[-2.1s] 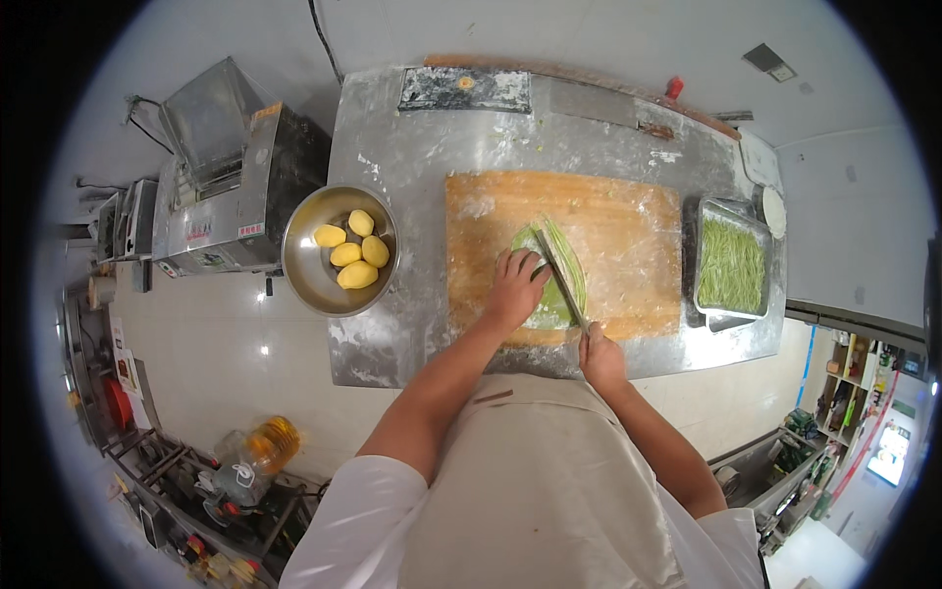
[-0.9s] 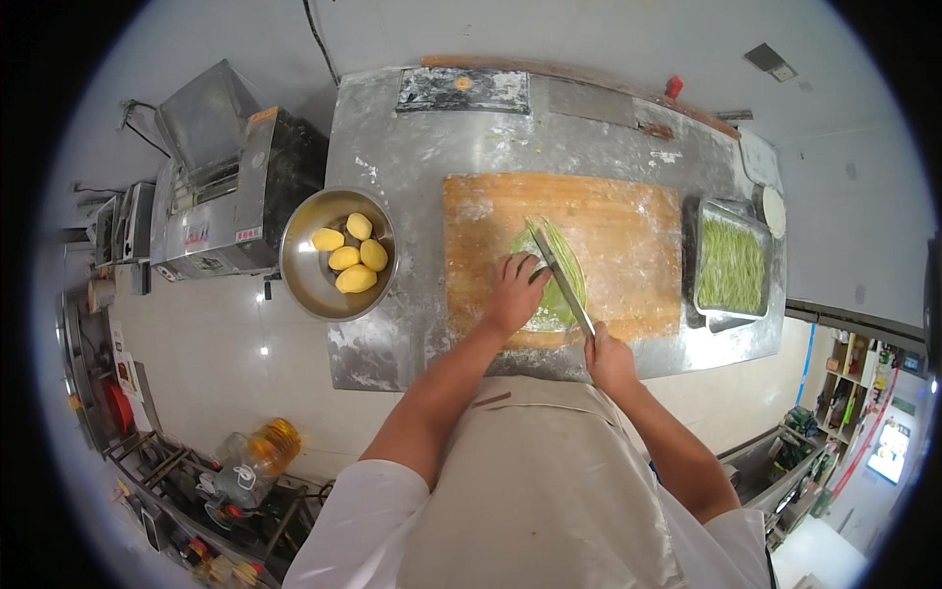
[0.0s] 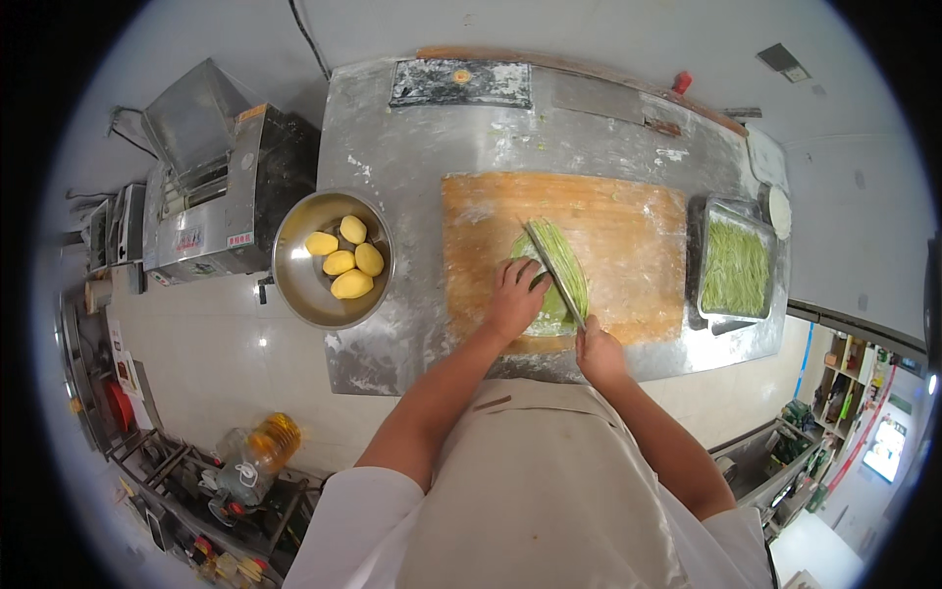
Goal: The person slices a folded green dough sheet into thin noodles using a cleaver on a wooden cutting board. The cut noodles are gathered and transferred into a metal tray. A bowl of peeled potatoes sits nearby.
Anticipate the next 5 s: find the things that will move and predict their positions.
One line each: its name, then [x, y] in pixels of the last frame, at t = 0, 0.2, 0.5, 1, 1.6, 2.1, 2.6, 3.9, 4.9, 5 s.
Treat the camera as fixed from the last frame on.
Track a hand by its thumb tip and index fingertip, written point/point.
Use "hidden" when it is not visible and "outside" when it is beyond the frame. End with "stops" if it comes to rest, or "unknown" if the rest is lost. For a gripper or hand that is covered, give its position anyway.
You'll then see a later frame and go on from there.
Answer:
steel cleaver with wooden handle: [555, 277] [553, 270] [567, 297] [563, 285] [554, 277] [566, 296] [566, 281] [561, 284] [563, 296] [563, 298]
right hand: [579, 334]/[589, 332] [575, 326]/[585, 324] [588, 351]/[597, 347] [587, 344]/[595, 336] [576, 334]/[585, 331] [588, 350]/[597, 346] [586, 343]/[595, 338] [583, 341]/[592, 339] [584, 351]/[594, 347] [584, 354]/[595, 351]

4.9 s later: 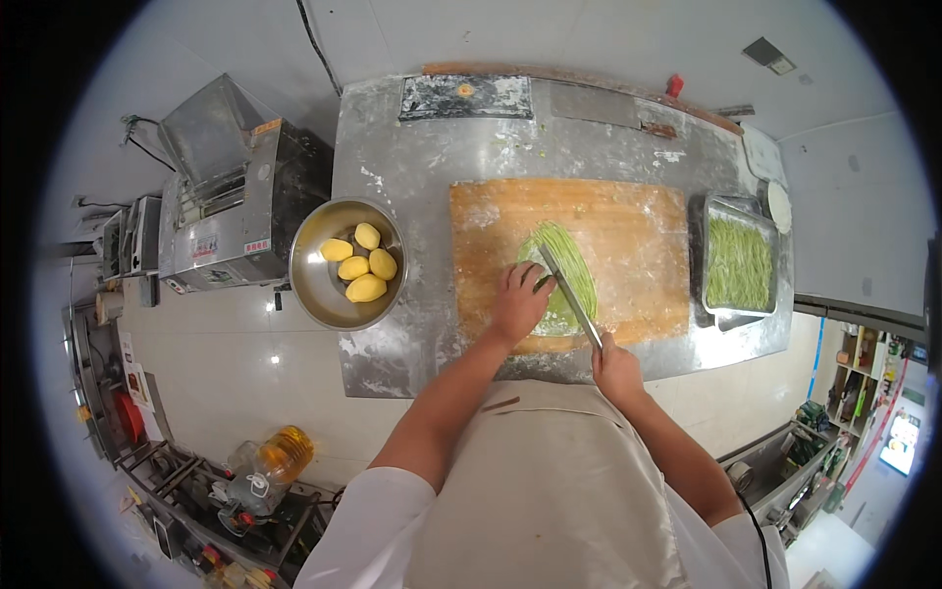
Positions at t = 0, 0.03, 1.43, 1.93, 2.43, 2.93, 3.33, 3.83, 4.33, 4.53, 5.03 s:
steel cleaver with wooden handle: [571, 296] [571, 298] [567, 297] [565, 289] [552, 277] [562, 293] [563, 289] [552, 278] [567, 302] [563, 294] [568, 289]
right hand: [593, 349]/[603, 345] [594, 352]/[604, 349] [590, 352]/[598, 344] [591, 345]/[600, 340] [575, 329]/[585, 327] [586, 347]/[596, 343] [588, 345]/[597, 342] [575, 330]/[585, 328] [589, 359]/[598, 351] [583, 349]/[593, 345] [592, 345]/[601, 340]

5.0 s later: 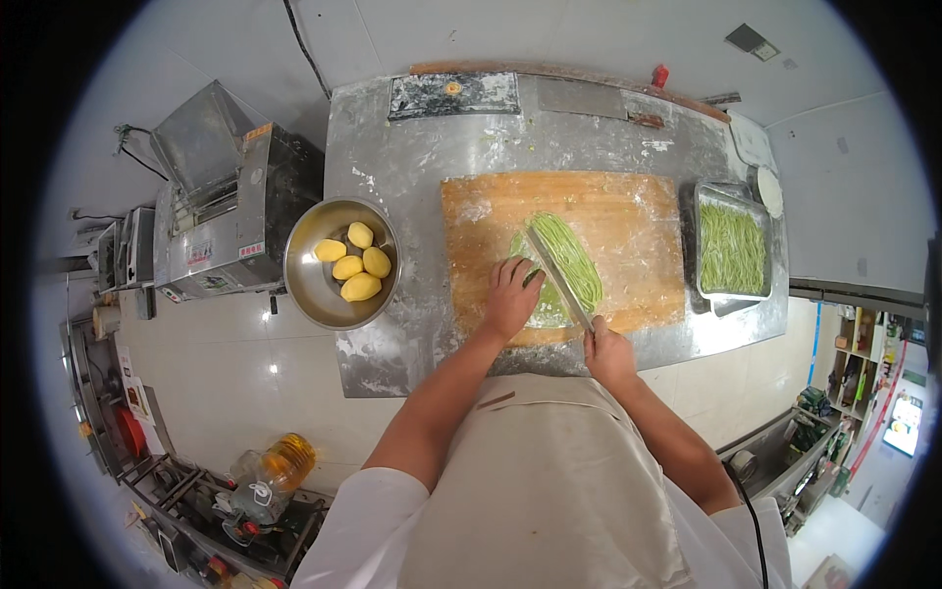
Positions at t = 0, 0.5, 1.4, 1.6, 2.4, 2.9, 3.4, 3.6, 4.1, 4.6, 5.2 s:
steel cleaver with wooden handle: [561, 280] [557, 287] [552, 284] [558, 280] [541, 269] [549, 282] [551, 281] [547, 281] [547, 278] [551, 278] [540, 274]
right hand: [587, 335]/[597, 330] [583, 340]/[593, 333] [578, 340]/[587, 335] [582, 333]/[591, 329] [569, 320]/[578, 316] [576, 336]/[585, 332] [578, 335]/[587, 332] [573, 332]/[583, 329] [575, 332]/[584, 326] [577, 331]/[585, 325] [565, 323]/[574, 319]

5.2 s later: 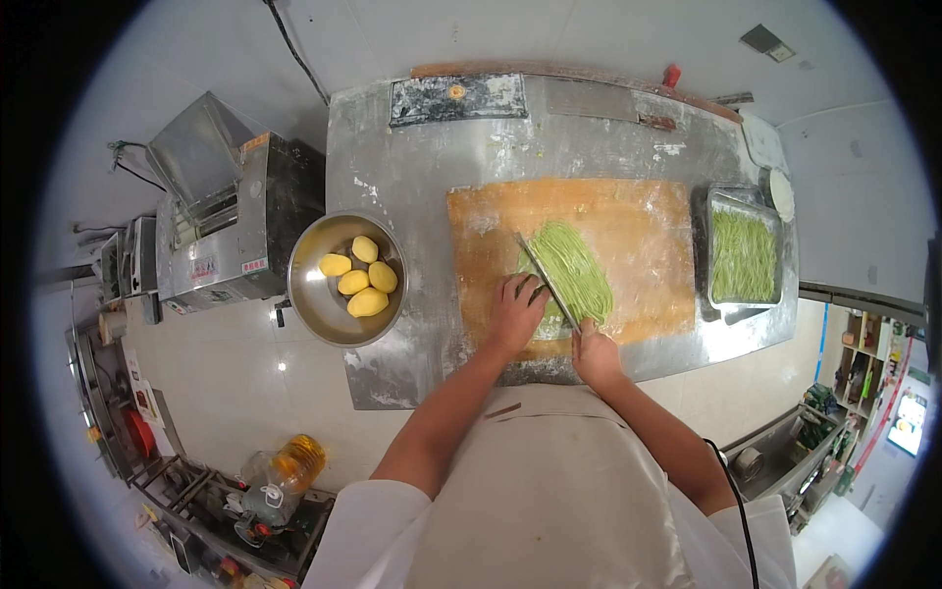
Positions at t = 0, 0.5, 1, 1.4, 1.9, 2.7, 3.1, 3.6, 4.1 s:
steel cleaver with wooden handle: [549, 283] [565, 304] [558, 294] [546, 283] [557, 296] [548, 289] [554, 297] [606, 277] [651, 230]
folded green dough sheet: [545, 314] [545, 311] [543, 311] [543, 313] [544, 313] [541, 315] [543, 313] [541, 309] [527, 297]
left hand: [539, 301]/[546, 289] [538, 298]/[545, 288] [537, 298]/[544, 286] [537, 300]/[543, 288] [537, 299]/[545, 286] [536, 301]/[542, 288] [533, 299]/[538, 286] [533, 300]/[538, 286] [558, 287]/[546, 280]
right hand: [574, 332]/[584, 328] [588, 354]/[598, 348] [586, 349]/[594, 344] [570, 335]/[580, 330] [582, 351]/[591, 344] [573, 342]/[582, 338] [577, 352]/[587, 347] [629, 336]/[634, 321] [660, 279]/[673, 262]

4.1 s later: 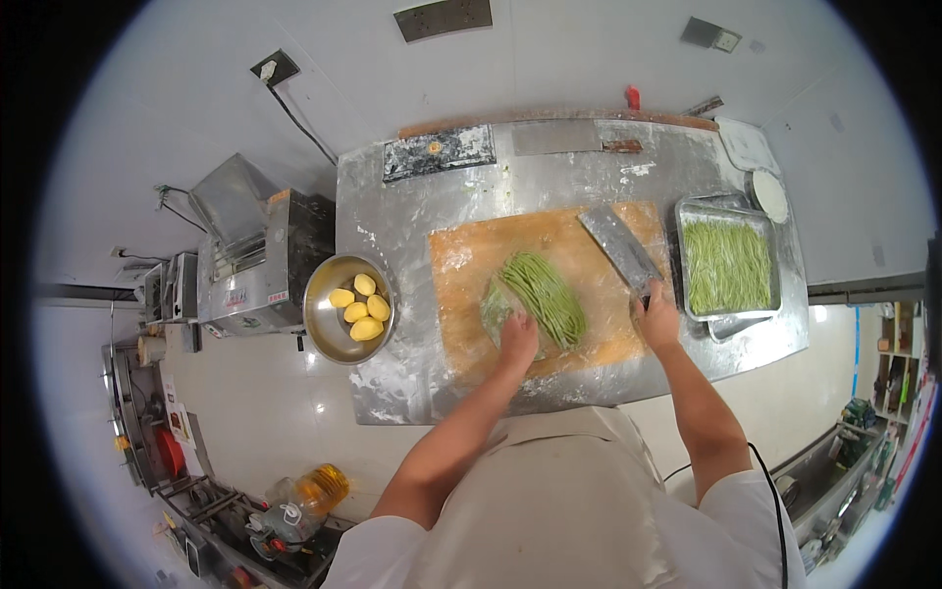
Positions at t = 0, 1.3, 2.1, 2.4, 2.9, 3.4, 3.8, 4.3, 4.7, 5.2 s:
bunch of cut green noodles: [546, 297] [557, 295] [756, 270] [739, 281] [738, 279] [739, 280] [731, 277] stops
left hand: [533, 314]/[525, 310] [559, 301]/[557, 288] [753, 268]/[746, 260] [728, 276]/[720, 277] [723, 287]/[710, 279] [718, 289]/[716, 284] [719, 302]/[716, 299] [721, 300]/[717, 302] [732, 306]/[729, 307] [740, 290]/[737, 299]
right hand: [640, 302]/[652, 284] [569, 293]/[557, 282] [761, 276]/[755, 262] [755, 280]/[752, 271] [760, 289]/[758, 283] [760, 286]/[759, 288] [742, 295]/[742, 296] [736, 293]/[735, 299] [737, 280]/[730, 286] [754, 254]/[744, 256]

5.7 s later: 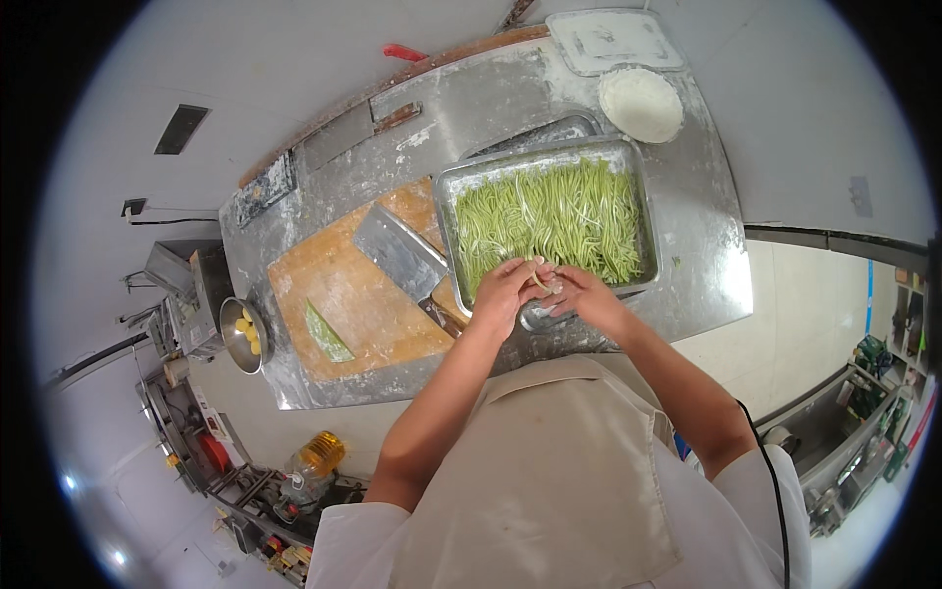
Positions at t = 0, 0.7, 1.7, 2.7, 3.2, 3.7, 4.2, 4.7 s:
steel cleaver with wooden handle: [403, 258] [403, 258] [403, 258] [403, 258] [411, 245] [378, 272] [328, 325] [334, 326]
left hand: [534, 261]/[543, 264] [528, 252]/[527, 237] [564, 293]/[569, 274] [417, 337]/[419, 328] [340, 356]/[342, 349] [324, 342]/[320, 331] [331, 333]/[324, 317] [335, 334]/[334, 321]
right hand: [553, 278]/[544, 277] [581, 273]/[575, 270] [617, 256]/[622, 247] [480, 300]/[480, 297] [442, 303]/[449, 289] [404, 320]/[411, 311] [356, 360]/[362, 358] [363, 365]/[368, 363]

